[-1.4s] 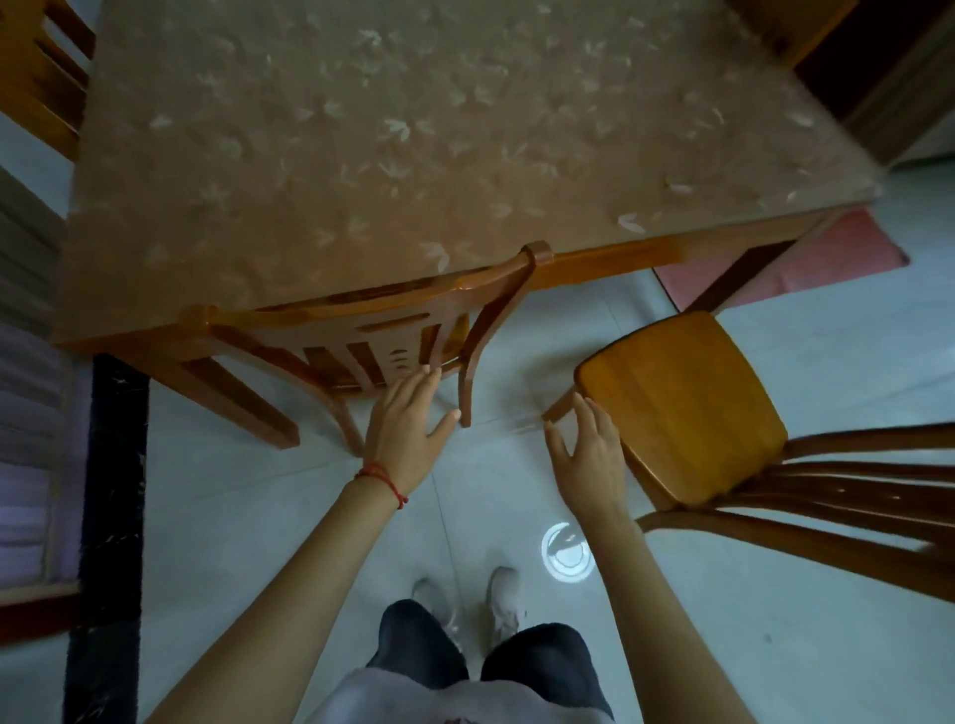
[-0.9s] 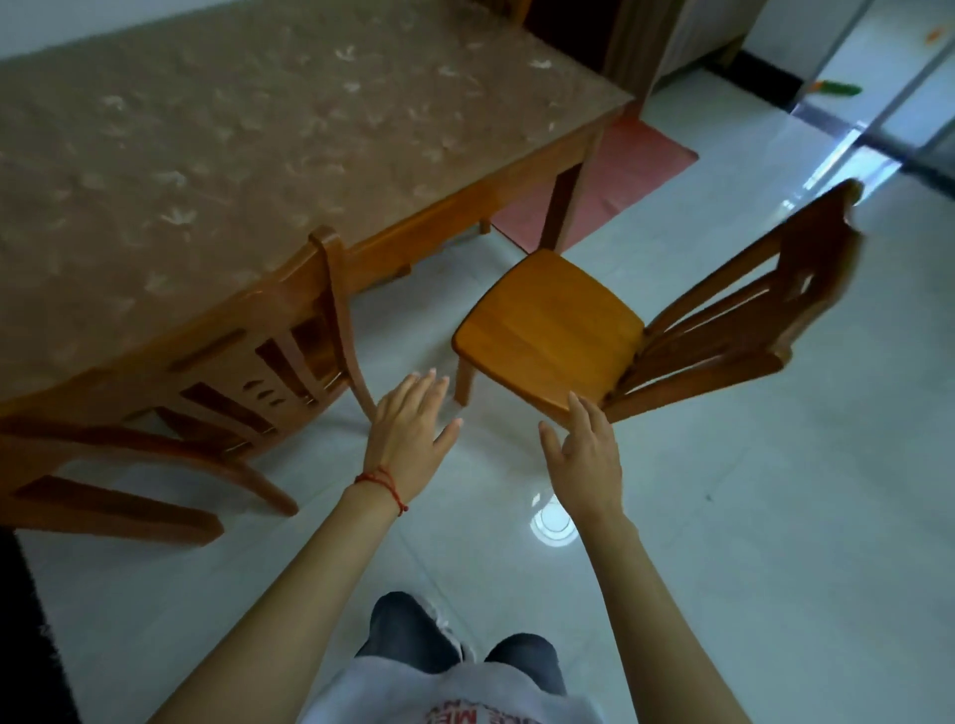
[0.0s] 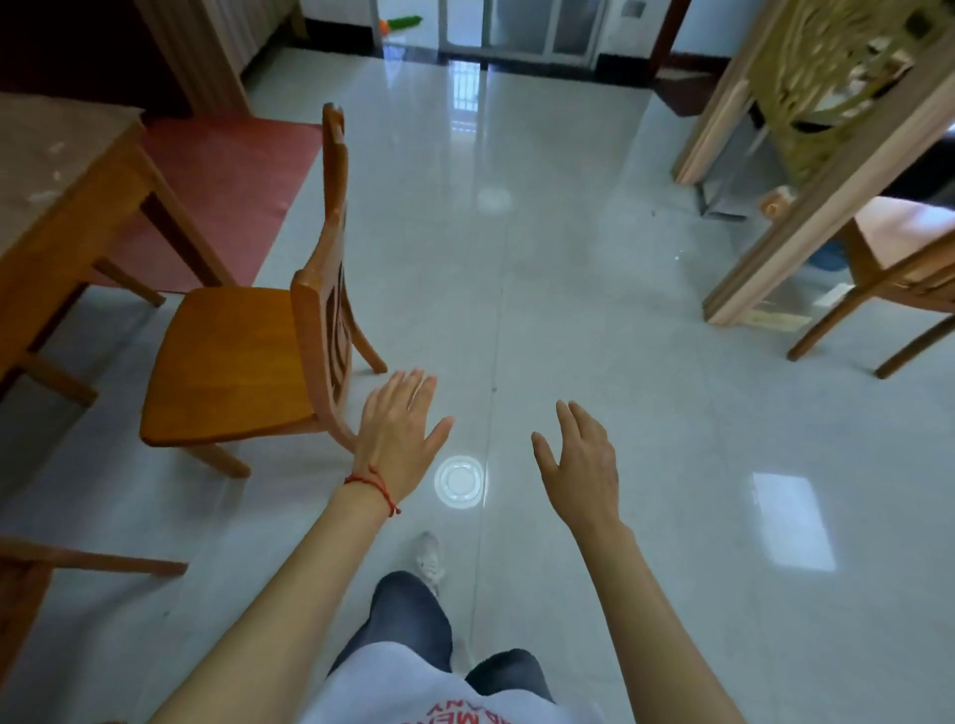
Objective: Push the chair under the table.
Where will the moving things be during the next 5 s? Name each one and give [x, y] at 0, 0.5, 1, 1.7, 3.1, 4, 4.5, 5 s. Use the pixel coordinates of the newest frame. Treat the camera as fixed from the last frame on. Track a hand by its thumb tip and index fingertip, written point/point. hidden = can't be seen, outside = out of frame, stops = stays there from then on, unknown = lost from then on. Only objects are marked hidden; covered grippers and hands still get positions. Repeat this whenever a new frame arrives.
wooden dining chair: [291, 351] [291, 351] [291, 351] [291, 351] [290, 325] [286, 333] [251, 339] [211, 342]
left hand: [450, 417]/[427, 394] [476, 279]/[456, 268] [501, 209]/[484, 193] [478, 155]/[451, 145] [364, 183]/[352, 216] [317, 203]/[330, 229] [257, 222]/[269, 247] [178, 226]/[194, 252]
right hand: [538, 435]/[562, 403] [561, 294]/[581, 276] [578, 211]/[590, 197] [525, 136]/[524, 125] [365, 137]/[363, 151] [324, 150]/[339, 167] [279, 157]/[296, 173] [216, 160]/[243, 183]

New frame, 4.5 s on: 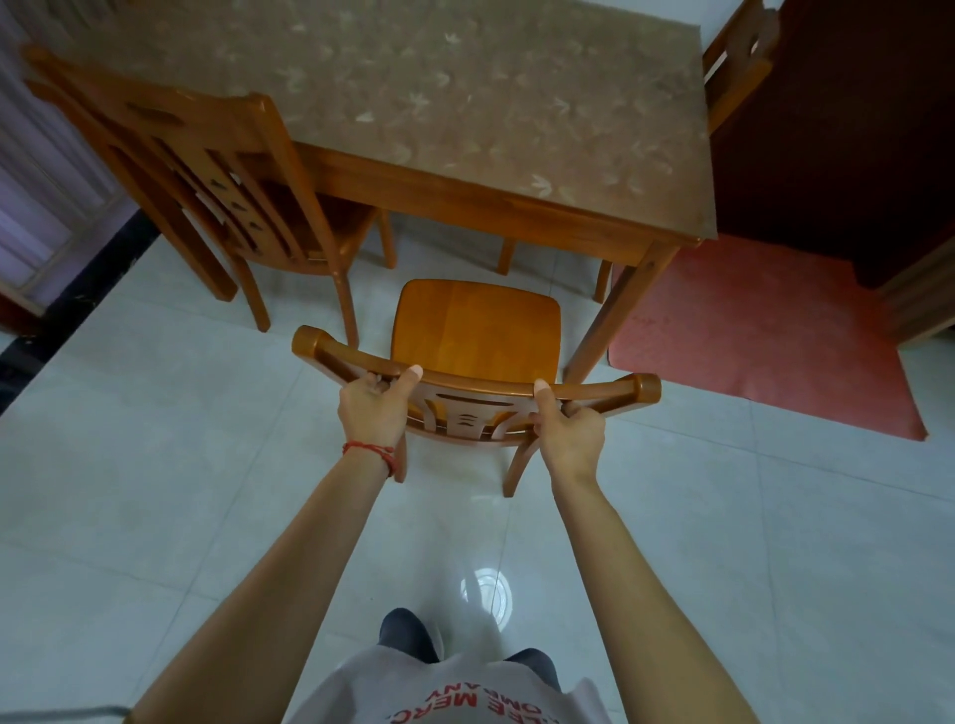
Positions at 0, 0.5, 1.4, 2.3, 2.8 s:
wooden dining chair: [475, 376] [476, 344] [482, 296] [488, 275] [487, 274]
left hand: [414, 363]/[404, 380] [420, 291]/[412, 310] [444, 191]/[437, 214] [446, 146]/[440, 166] [446, 144]/[441, 163]
right hand: [542, 379]/[535, 402] [537, 313]/[530, 344] [538, 205]/[536, 225] [533, 166]/[527, 195] [532, 165]/[526, 190]

